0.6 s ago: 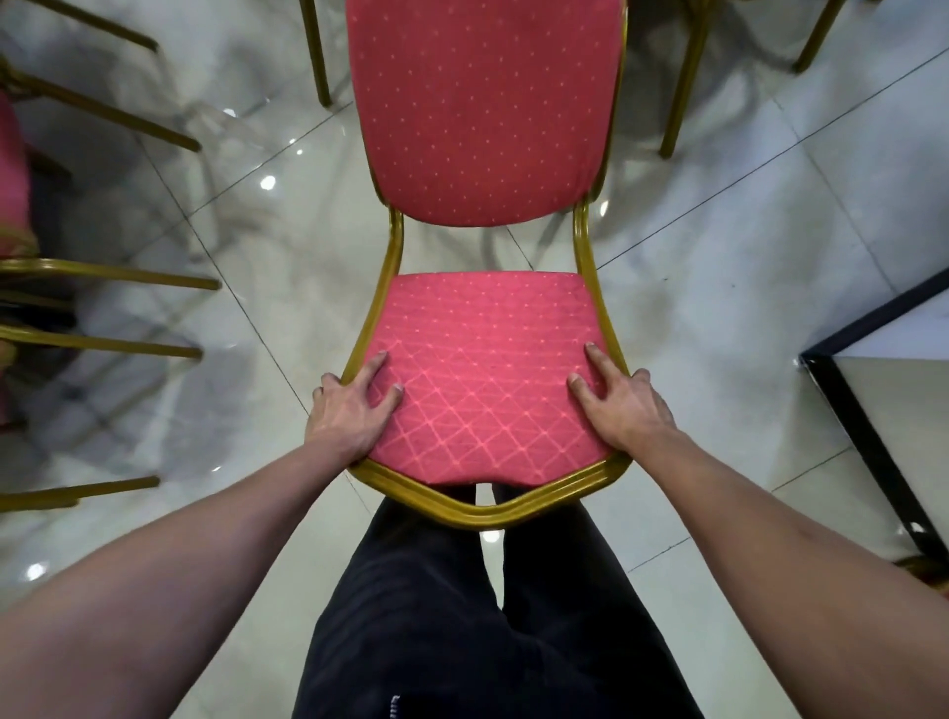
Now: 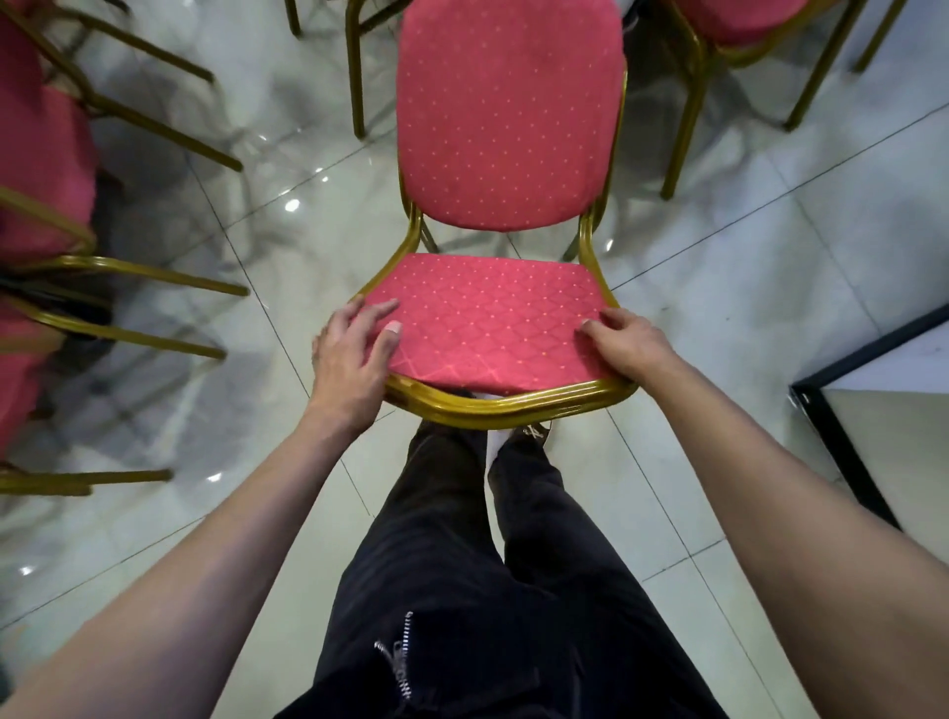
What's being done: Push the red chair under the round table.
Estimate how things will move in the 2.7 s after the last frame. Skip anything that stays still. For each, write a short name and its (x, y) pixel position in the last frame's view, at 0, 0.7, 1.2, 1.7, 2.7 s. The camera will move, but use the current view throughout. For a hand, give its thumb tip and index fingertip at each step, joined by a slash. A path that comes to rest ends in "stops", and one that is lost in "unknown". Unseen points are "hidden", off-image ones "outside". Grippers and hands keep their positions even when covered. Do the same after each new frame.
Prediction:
red padded chair with gold frame: (504, 222) (498, 79) outside outside outside
left hand: (390, 328)/(392, 305) (393, 187)/(373, 130) outside outside outside
right hand: (587, 313)/(602, 306) (564, 235)/(591, 165) (582, 45)/outside outside outside

